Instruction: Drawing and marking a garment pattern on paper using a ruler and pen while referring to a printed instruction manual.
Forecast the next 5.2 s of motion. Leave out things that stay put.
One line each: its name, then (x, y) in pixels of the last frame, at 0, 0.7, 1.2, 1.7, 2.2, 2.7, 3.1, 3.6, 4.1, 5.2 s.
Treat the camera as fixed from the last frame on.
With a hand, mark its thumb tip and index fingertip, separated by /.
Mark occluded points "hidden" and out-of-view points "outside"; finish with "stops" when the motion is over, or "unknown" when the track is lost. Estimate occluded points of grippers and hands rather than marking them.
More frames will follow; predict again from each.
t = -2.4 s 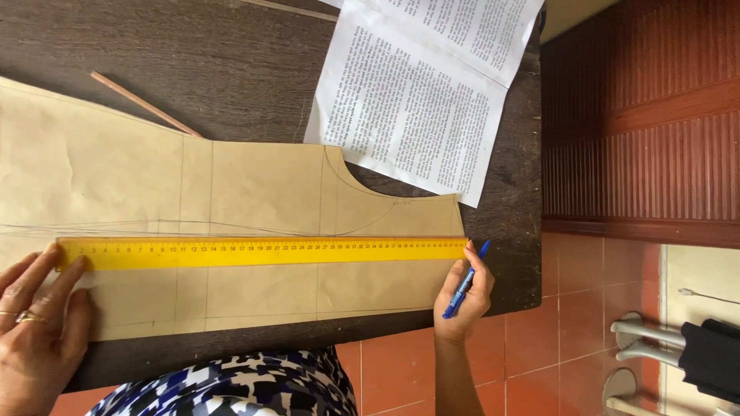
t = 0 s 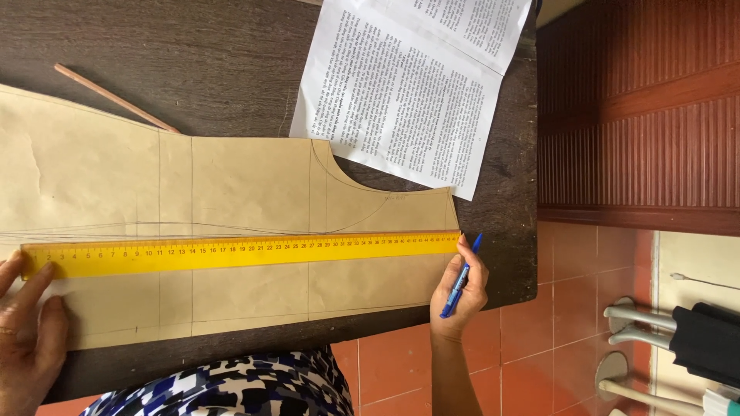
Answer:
long yellow ruler: (245, 252) (247, 252) (281, 253) (288, 249) (287, 249) (284, 249) (282, 248) (260, 249) (241, 249) (292, 249)
right hand: (459, 256)/(460, 246) (459, 257)/(460, 247) (462, 260)/(460, 250) (459, 255)/(460, 250) (460, 258)/(460, 251) (459, 258)/(458, 250) (457, 261)/(456, 250) (461, 257)/(459, 248) (456, 254)/(456, 246) (438, 247)/(455, 245)

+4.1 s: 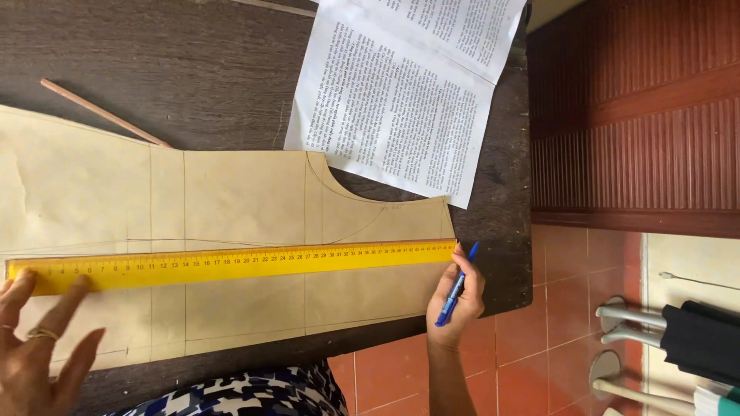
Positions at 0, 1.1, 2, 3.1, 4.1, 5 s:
long yellow ruler: (237, 265) (290, 263) (284, 266) (289, 263) (275, 270) (282, 269)
blue ballpoint pen: (457, 285) (452, 279) (464, 290) (55, 372) (342, 327) (440, 276)
left hand: (102, 333)/(86, 278) (93, 275)/(99, 289) (124, 256)/(252, 283) (202, 247)/(260, 275) (144, 256)/(244, 279) (186, 261)/(280, 281)
right hand: (455, 264)/(454, 256) (436, 256)/(453, 254) (454, 274)/(464, 265) (29, 357)/(3, 344) (328, 320)/(318, 308) (434, 279)/(432, 261)

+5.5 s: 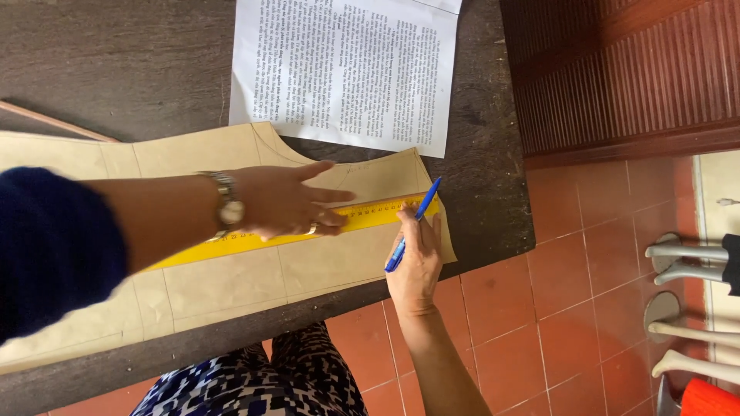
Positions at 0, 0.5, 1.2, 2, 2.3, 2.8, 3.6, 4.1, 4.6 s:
long yellow ruler: (257, 240) (300, 235) (291, 238) (282, 240) (276, 237) (249, 243) (253, 267) (278, 264) (276, 264)
blue ballpoint pen: (412, 225) (435, 263) (347, 272) (483, 244) (503, 240) (465, 229) (479, 244) stops
left hand: (272, 217)/(324, 231) (307, 206)/(364, 226) (298, 200)/(363, 225) (303, 187)/(363, 216) (268, 220)/(346, 209) unknown
right hand: (402, 229)/(398, 212) (421, 254)/(411, 237) (337, 268)/(323, 258) (469, 237)/(460, 229) (496, 234)/(485, 218) (451, 230)/(448, 209) (464, 241)/(465, 232) stops

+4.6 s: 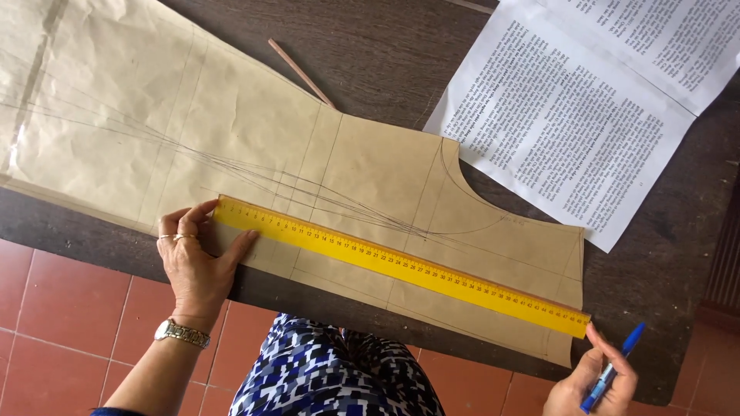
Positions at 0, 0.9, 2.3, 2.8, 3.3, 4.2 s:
long yellow ruler: (397, 267) (368, 257) (366, 255) (363, 256) (358, 254) (349, 306)
blue ballpoint pen: (613, 369) (611, 366) (603, 349) (649, 350) (684, 355) (687, 381)
left hand: (253, 234)/(214, 204) (245, 226)/(240, 214) (485, 362)/(518, 335) (498, 360)/(531, 331) (489, 356)/(526, 331) (378, 317)/(372, 306)
right hand: (600, 348)/(599, 347) (593, 351)/(597, 343) (567, 323)/(588, 328) (645, 341)/(621, 324) (666, 337)/(647, 332) (659, 367)/(646, 347)

